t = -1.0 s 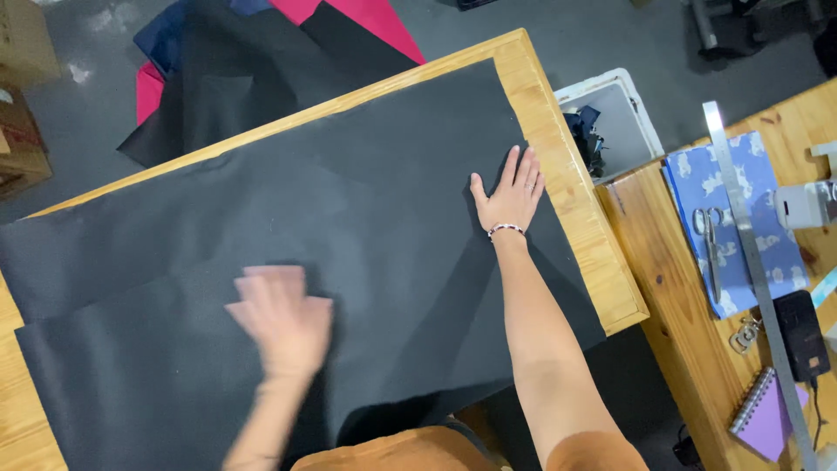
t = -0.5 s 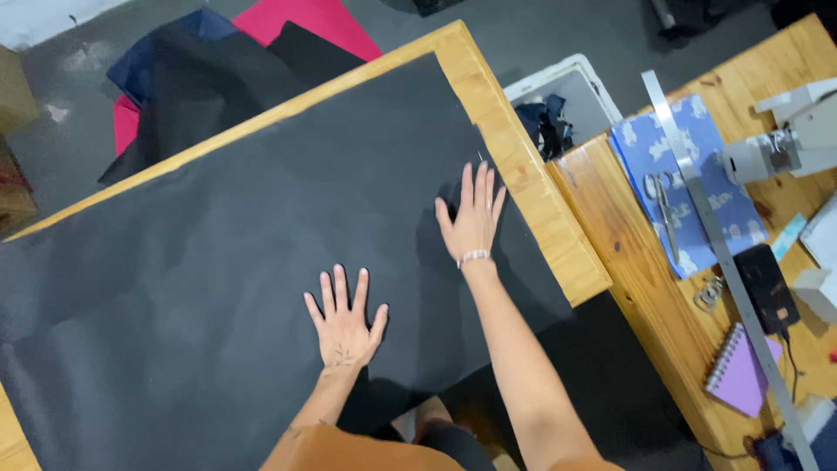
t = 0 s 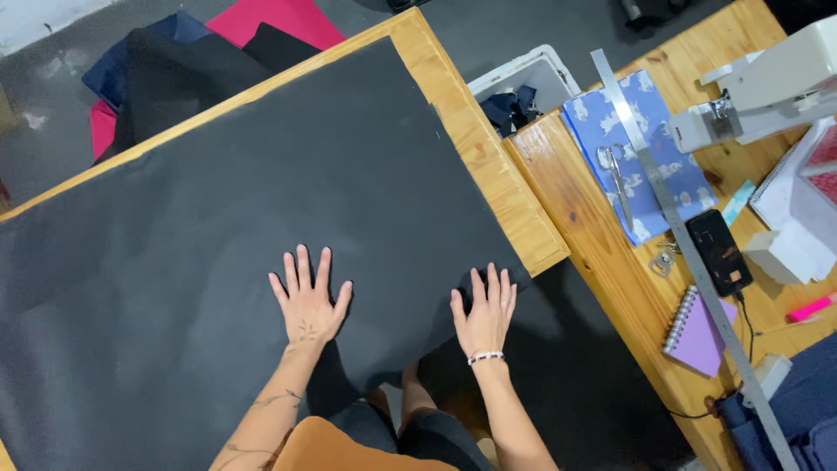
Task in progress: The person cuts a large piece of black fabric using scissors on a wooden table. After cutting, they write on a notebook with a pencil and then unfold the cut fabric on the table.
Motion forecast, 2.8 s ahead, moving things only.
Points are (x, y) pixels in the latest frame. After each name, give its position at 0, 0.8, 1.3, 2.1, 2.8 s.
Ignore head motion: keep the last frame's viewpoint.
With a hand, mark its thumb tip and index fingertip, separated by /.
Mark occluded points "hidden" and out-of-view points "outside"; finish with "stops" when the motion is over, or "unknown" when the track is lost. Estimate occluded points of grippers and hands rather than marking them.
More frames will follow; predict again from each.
large black fabric sheet: (255, 272) (180, 315) (184, 327) (256, 293) (205, 296)
left hand: (347, 286)/(327, 251) (201, 308)/(160, 290) (168, 285)/(122, 286) (235, 356)/(202, 341) (209, 382)/(157, 365)
right hand: (453, 293)/(471, 272) (370, 370)/(369, 342) (346, 300)/(335, 262) (391, 223)/(401, 190) (461, 245)/(468, 236)

